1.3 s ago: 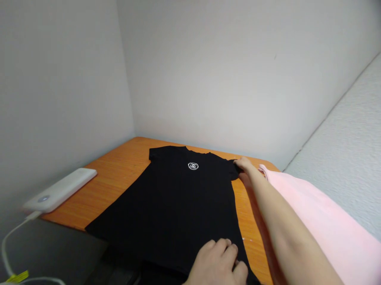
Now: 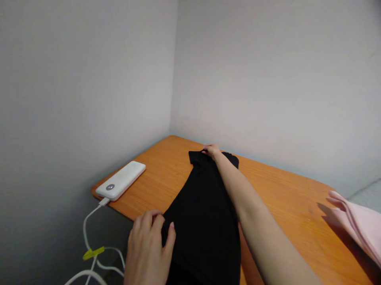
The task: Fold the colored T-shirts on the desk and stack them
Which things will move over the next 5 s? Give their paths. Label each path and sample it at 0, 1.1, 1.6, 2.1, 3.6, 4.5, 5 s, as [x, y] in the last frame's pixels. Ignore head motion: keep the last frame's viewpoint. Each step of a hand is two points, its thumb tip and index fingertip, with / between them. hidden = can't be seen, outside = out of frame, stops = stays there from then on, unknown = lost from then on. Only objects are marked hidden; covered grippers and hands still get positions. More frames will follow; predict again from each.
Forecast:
black T-shirt with round white logo: [205, 218] [229, 227] [223, 222] [227, 231] hidden [239, 240] outside
left hand: [171, 222]/[167, 223] [198, 200]/[193, 209] [205, 165]/[198, 166] [233, 173]/[227, 173] unknown
right hand: [203, 143]/[204, 144] [210, 176]/[213, 165] unknown

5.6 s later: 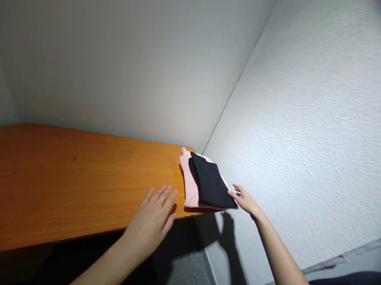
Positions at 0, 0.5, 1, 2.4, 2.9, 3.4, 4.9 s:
black T-shirt with round white logo: [211, 184] [208, 182] [171, 159] outside stops
pink T-shirt: [190, 186] [184, 184] [138, 196] outside stops
yellow T-shirt: hidden hidden [190, 132] [12, 112] [6, 59] [109, 175] [124, 275]
black T-shirt with heart and lettering: hidden hidden [199, 141] [35, 116] stops
white T-shirt: hidden hidden [180, 129] outside stops
left hand: [173, 213]/[177, 195] [39, 197]/[30, 191] outside [14, 216]/[5, 198] [6, 212]/outside outside unknown
right hand: [229, 189]/[230, 184] [212, 191]/[215, 193] [182, 153]/[186, 149] [17, 115]/[31, 120] [5, 14]/[24, 29] [146, 145]/[148, 148] [283, 181]/[276, 173]

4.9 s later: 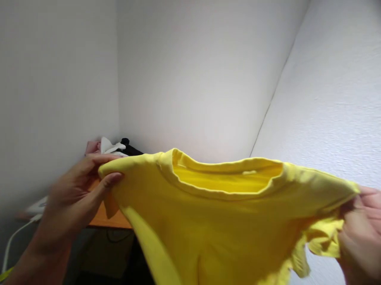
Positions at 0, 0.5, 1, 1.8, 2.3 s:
yellow T-shirt: [220, 226] [200, 198] [188, 202] [187, 206] [187, 206]
left hand: [124, 171]/[122, 161] [164, 137]/[163, 130] [138, 162]/[137, 159] [168, 178]/[167, 173] [168, 174]/[168, 169]
right hand: [334, 192]/[328, 186] [240, 142]/[241, 144] [200, 194]/[202, 186] [206, 183]/[210, 177] [204, 176]/[208, 171]

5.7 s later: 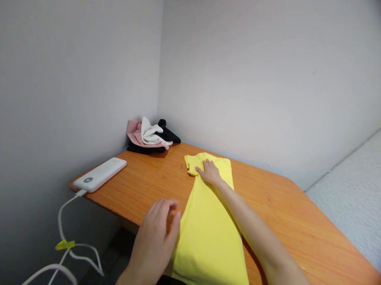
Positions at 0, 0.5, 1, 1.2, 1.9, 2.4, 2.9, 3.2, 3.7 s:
yellow T-shirt: [210, 218] [202, 211] [204, 209] [209, 213] [211, 224] [216, 227] outside [230, 218] [227, 210]
left hand: [176, 213]/[176, 210] [194, 159]/[190, 156] [200, 153]/[196, 153] [210, 157]/[206, 158] [221, 178]/[221, 167] [175, 268]/[170, 252] unknown
right hand: [199, 167]/[203, 161] [197, 168]/[203, 162] [199, 169]/[207, 162] [194, 180]/[202, 171] unknown

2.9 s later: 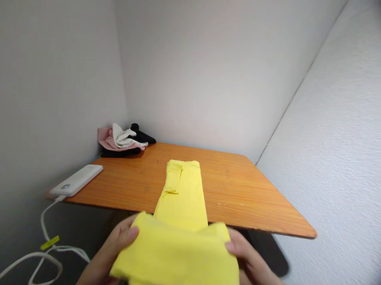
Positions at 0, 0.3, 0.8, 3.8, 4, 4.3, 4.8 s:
yellow T-shirt: [182, 218] [186, 182] [191, 183] hidden hidden hidden [277, 198]
black T-shirt with heart and lettering: [142, 135] [142, 135] [142, 135] [140, 137] [140, 136] [156, 152] [193, 191]
right hand: [223, 239]/[204, 232] [210, 168]/[204, 168] [209, 189]/[211, 190] [146, 141]/[143, 136] [143, 138]/[141, 137] unknown

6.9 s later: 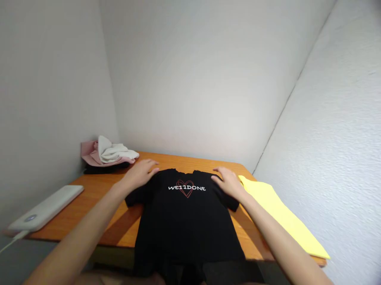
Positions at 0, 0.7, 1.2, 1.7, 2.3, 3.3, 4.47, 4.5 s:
black T-shirt with heart and lettering: [186, 214] [183, 208] [183, 210] [159, 209] [151, 216] [162, 207] [168, 222] [168, 222]
left hand: [160, 168]/[160, 164] [233, 268]/[228, 240] [226, 246]/[230, 240] [142, 234]/[140, 238] [118, 210]/[117, 217] [156, 166]/[154, 169] [131, 254]/[157, 230] [131, 254]/[157, 233]
right hand: [213, 176]/[213, 169] [226, 178]/[226, 176] [228, 175]/[228, 175] [161, 156]/[162, 154] [151, 169]/[150, 166] [129, 237]/[142, 202] [204, 263]/[177, 242] [203, 264]/[178, 245]

